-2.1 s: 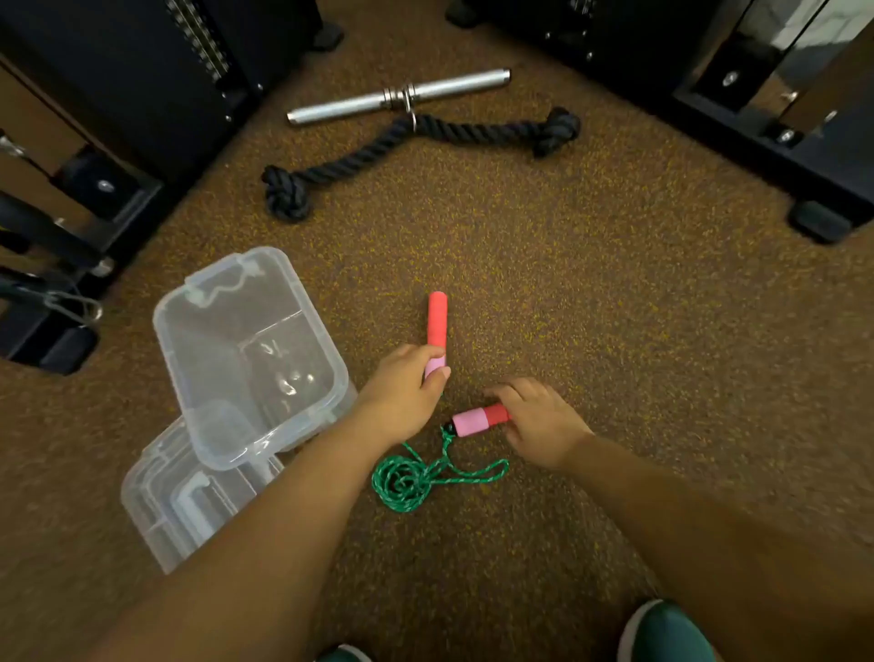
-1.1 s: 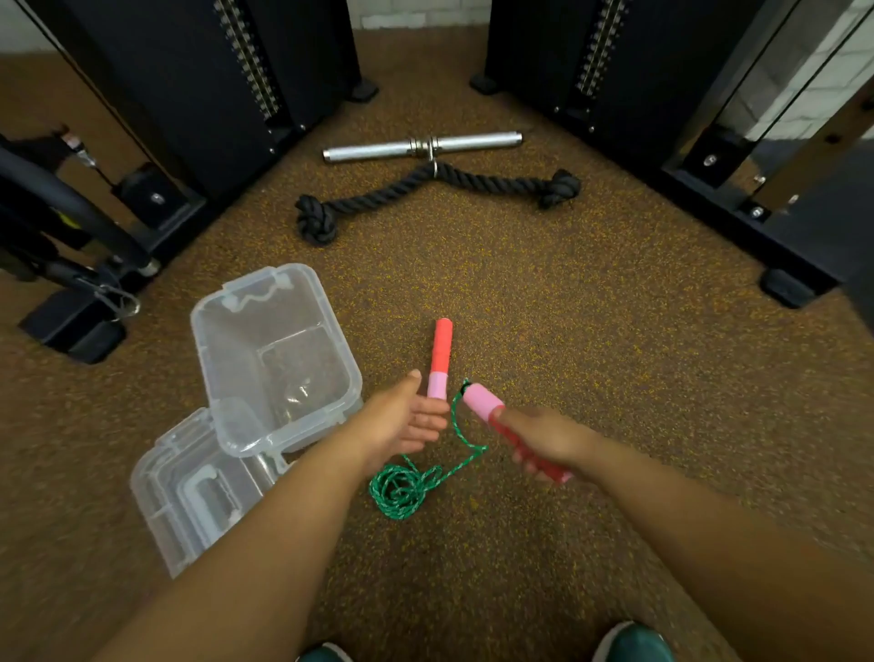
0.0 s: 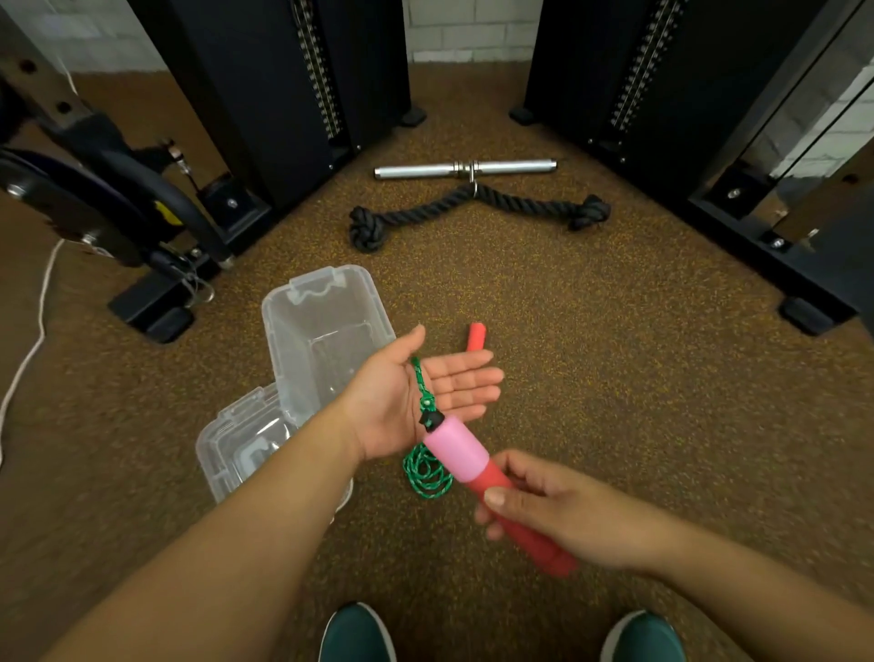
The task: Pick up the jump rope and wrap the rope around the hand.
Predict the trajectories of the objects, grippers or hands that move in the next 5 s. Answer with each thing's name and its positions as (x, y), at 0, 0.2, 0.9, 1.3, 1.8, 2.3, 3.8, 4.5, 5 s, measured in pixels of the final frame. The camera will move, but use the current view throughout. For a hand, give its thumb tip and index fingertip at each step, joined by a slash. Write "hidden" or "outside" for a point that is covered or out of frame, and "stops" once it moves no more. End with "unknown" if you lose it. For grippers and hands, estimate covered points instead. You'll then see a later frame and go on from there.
green jump rope with pink and red handles: (448, 444) (448, 443) (453, 460) (447, 472) (444, 419) (448, 440) (454, 454) (431, 394) (472, 459)
left hand: (426, 327)/(491, 366) (443, 332)/(492, 351) (510, 362)/(558, 404) (512, 383)/(559, 442) (423, 294)/(488, 323) (472, 328)/(513, 436) (514, 354)/(500, 430) (434, 295)/(476, 315) (532, 345)/(495, 417)
right hand: (482, 494)/(473, 492) (484, 507)/(476, 503) (531, 420)/(503, 355) (506, 419)/(487, 416) (465, 451)/(474, 456) (501, 349)/(500, 388) (505, 364)/(500, 404) (455, 444)/(470, 472) (509, 343)/(499, 389)

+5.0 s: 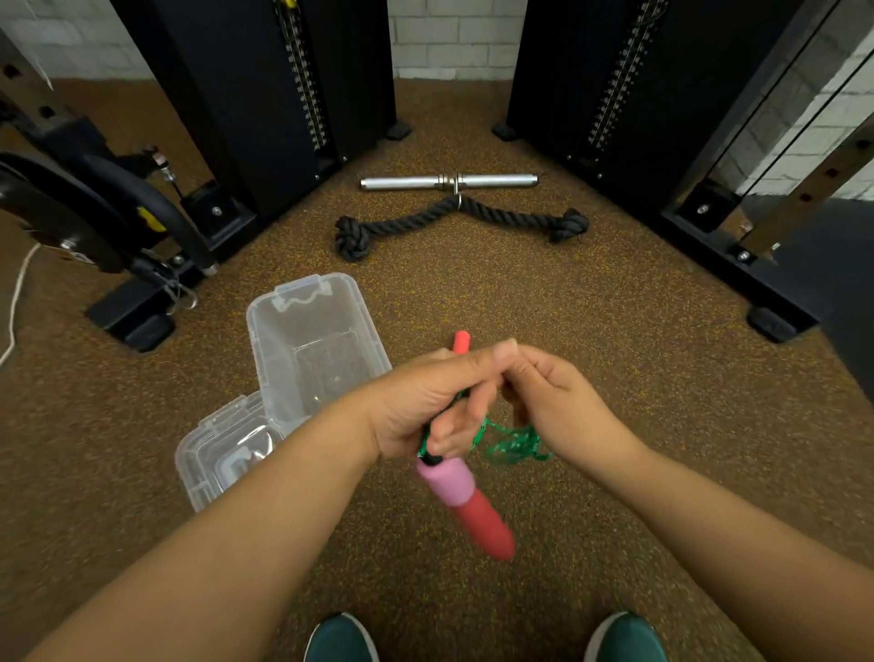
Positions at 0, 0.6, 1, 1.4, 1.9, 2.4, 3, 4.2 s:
green jump rope with pink and red handles: (457, 457) (445, 402) (449, 452) (444, 447) (450, 394) (470, 387) (439, 361) (461, 386)
left hand: (514, 346)/(480, 415) (451, 302)/(490, 356) (506, 340)/(457, 394) (491, 341)/(450, 396) (473, 352)/(480, 360) (472, 307)/(481, 338) (436, 272)/(451, 289) (470, 301)/(488, 326)
right hand: (493, 346)/(483, 391) (449, 417)/(472, 448) (494, 345)/(472, 379) (468, 415)/(453, 401) (493, 369)/(489, 374) (498, 352)/(491, 369) (512, 357)/(490, 368) (503, 357)/(481, 340)

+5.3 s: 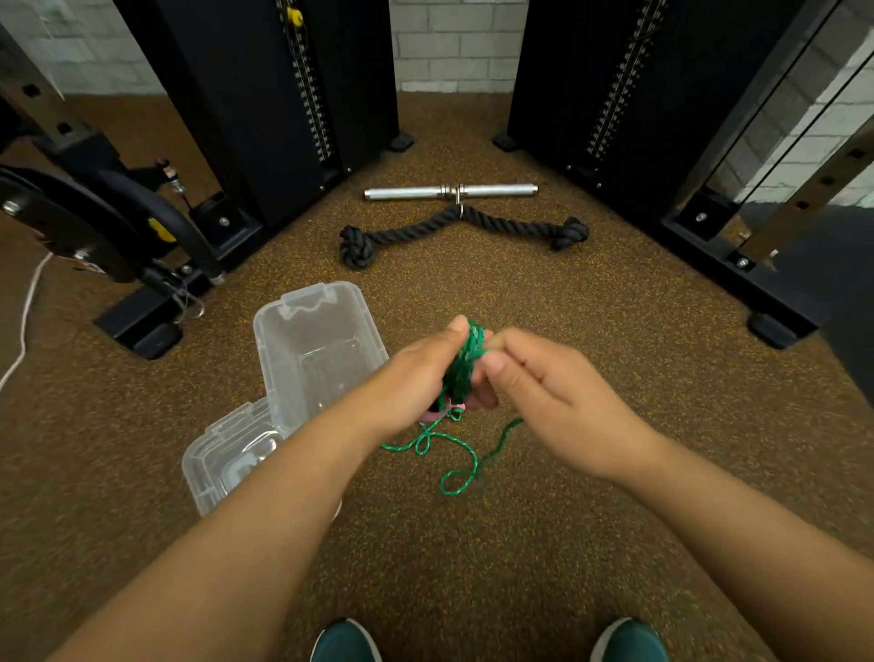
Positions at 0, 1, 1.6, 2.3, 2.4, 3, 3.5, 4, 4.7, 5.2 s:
green jump rope with pink and red handles: (460, 382) (445, 359) (454, 399) (437, 362) (432, 353) (456, 386) (445, 376) (438, 348) (458, 388) (447, 372)
left hand: (467, 317)/(500, 365) (449, 290)/(479, 293) (499, 363)/(500, 404) (424, 275)/(460, 296) (416, 272)/(461, 281) (493, 335)/(493, 389) (442, 301)/(452, 338) (427, 284)/(466, 283) (474, 329)/(489, 366) (438, 283)/(446, 330)
right hand: (480, 355)/(475, 382) (458, 421)/(471, 435) (498, 344)/(498, 376) (517, 354)/(504, 377) (495, 377)/(491, 404) (517, 312)/(509, 351) (534, 329)/(527, 363) (461, 406)/(460, 419) (524, 334)/(515, 363) (540, 329)/(529, 361)

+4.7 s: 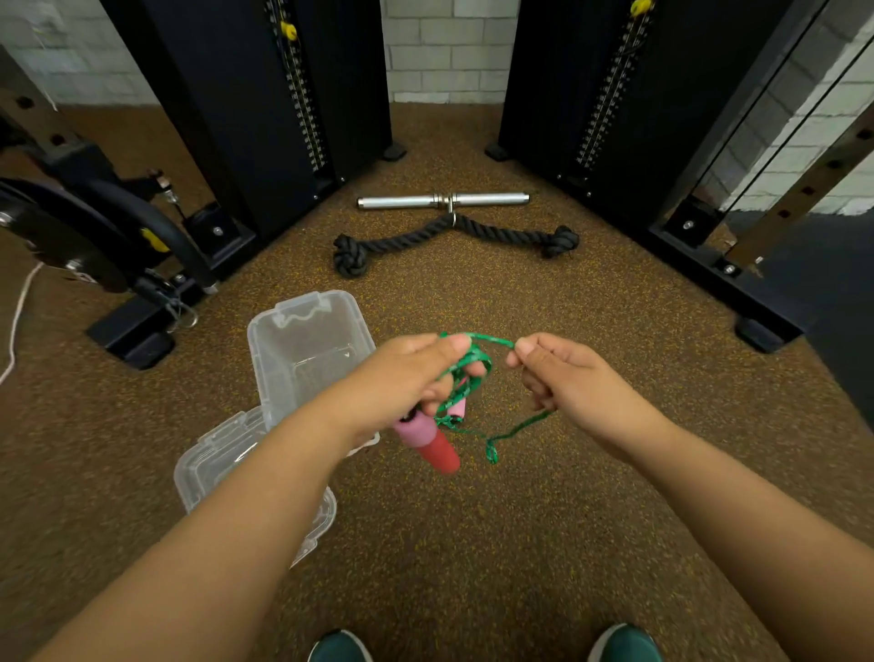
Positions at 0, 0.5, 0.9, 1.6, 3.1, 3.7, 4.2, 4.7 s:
green jump rope with pink and red handles: (451, 396) (439, 380) (421, 352) (464, 395) (424, 352) (462, 403) (437, 361) (442, 369)
left hand: (466, 337)/(481, 374) (430, 292)/(438, 338) (405, 282)/(465, 301) (494, 379)/(492, 401) (396, 279)/(458, 299) (485, 358)/(501, 384) (410, 278)/(426, 303) (444, 307)/(476, 355)
right hand: (515, 342)/(506, 370) (530, 336)/(521, 368) (459, 415)/(461, 442) (491, 351)/(499, 397) (437, 437)/(446, 457) (508, 334)/(505, 372) (491, 373)/(488, 403) (453, 394)/(447, 420)

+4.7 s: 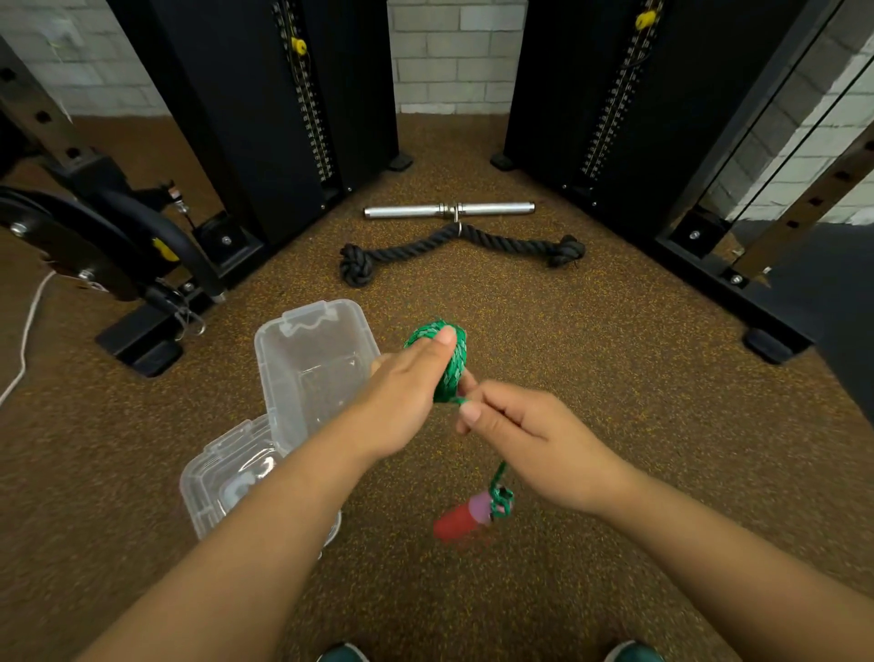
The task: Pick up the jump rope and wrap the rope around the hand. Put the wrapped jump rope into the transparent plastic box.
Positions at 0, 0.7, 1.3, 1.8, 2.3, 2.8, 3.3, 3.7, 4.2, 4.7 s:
green jump rope with pink and red handles: (449, 382) (471, 394) (427, 365) (473, 398) (473, 429) (498, 418) (499, 402) (467, 386) (384, 369) (327, 328)
left hand: (452, 320)/(483, 368) (463, 316)/(458, 365) (433, 312)/(451, 313) (490, 345)/(470, 403) (514, 343)/(488, 433) (509, 447)/(521, 414) (499, 392)/(509, 367) (459, 350)/(465, 336) (364, 329)/(367, 330) (322, 296)/(321, 296)
right hand: (460, 408)/(454, 434) (527, 336)/(516, 375) (452, 439)/(478, 449) (476, 416)/(489, 397) (473, 453)/(455, 382) (509, 422)/(502, 400) (510, 384)/(498, 369) (473, 366)/(467, 352) (381, 451)/(397, 389) (321, 385)/(336, 365)

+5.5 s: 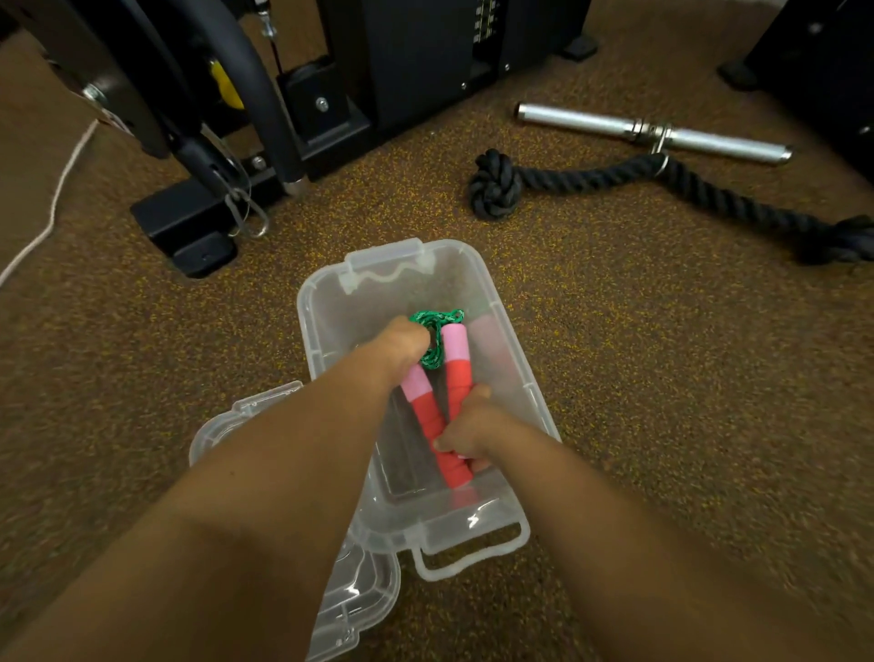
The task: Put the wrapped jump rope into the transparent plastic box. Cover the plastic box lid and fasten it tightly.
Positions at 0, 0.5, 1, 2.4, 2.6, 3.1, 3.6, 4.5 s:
green jump rope with pink and red handles: (438, 375) (434, 380) (416, 394) stops
transparent plastic box lid: (294, 519) (294, 519) (294, 519) (283, 530) (248, 540) (115, 420) (278, 393) (422, 374)
left hand: (430, 341)/(425, 343) (413, 354)/(388, 346) (377, 342)/(387, 287) (307, 516)/(285, 476) (313, 454)/(293, 455) (61, 370)/(46, 349) (166, 399)/(180, 346) (334, 382)/(342, 385)
right hand: (434, 443)/(480, 392) (436, 424)/(467, 392) (431, 382)/(440, 340) (358, 610)/(372, 584) (309, 603)/(321, 554) (174, 559)/(179, 495) (380, 434)/(392, 408) (523, 402)/(511, 384)

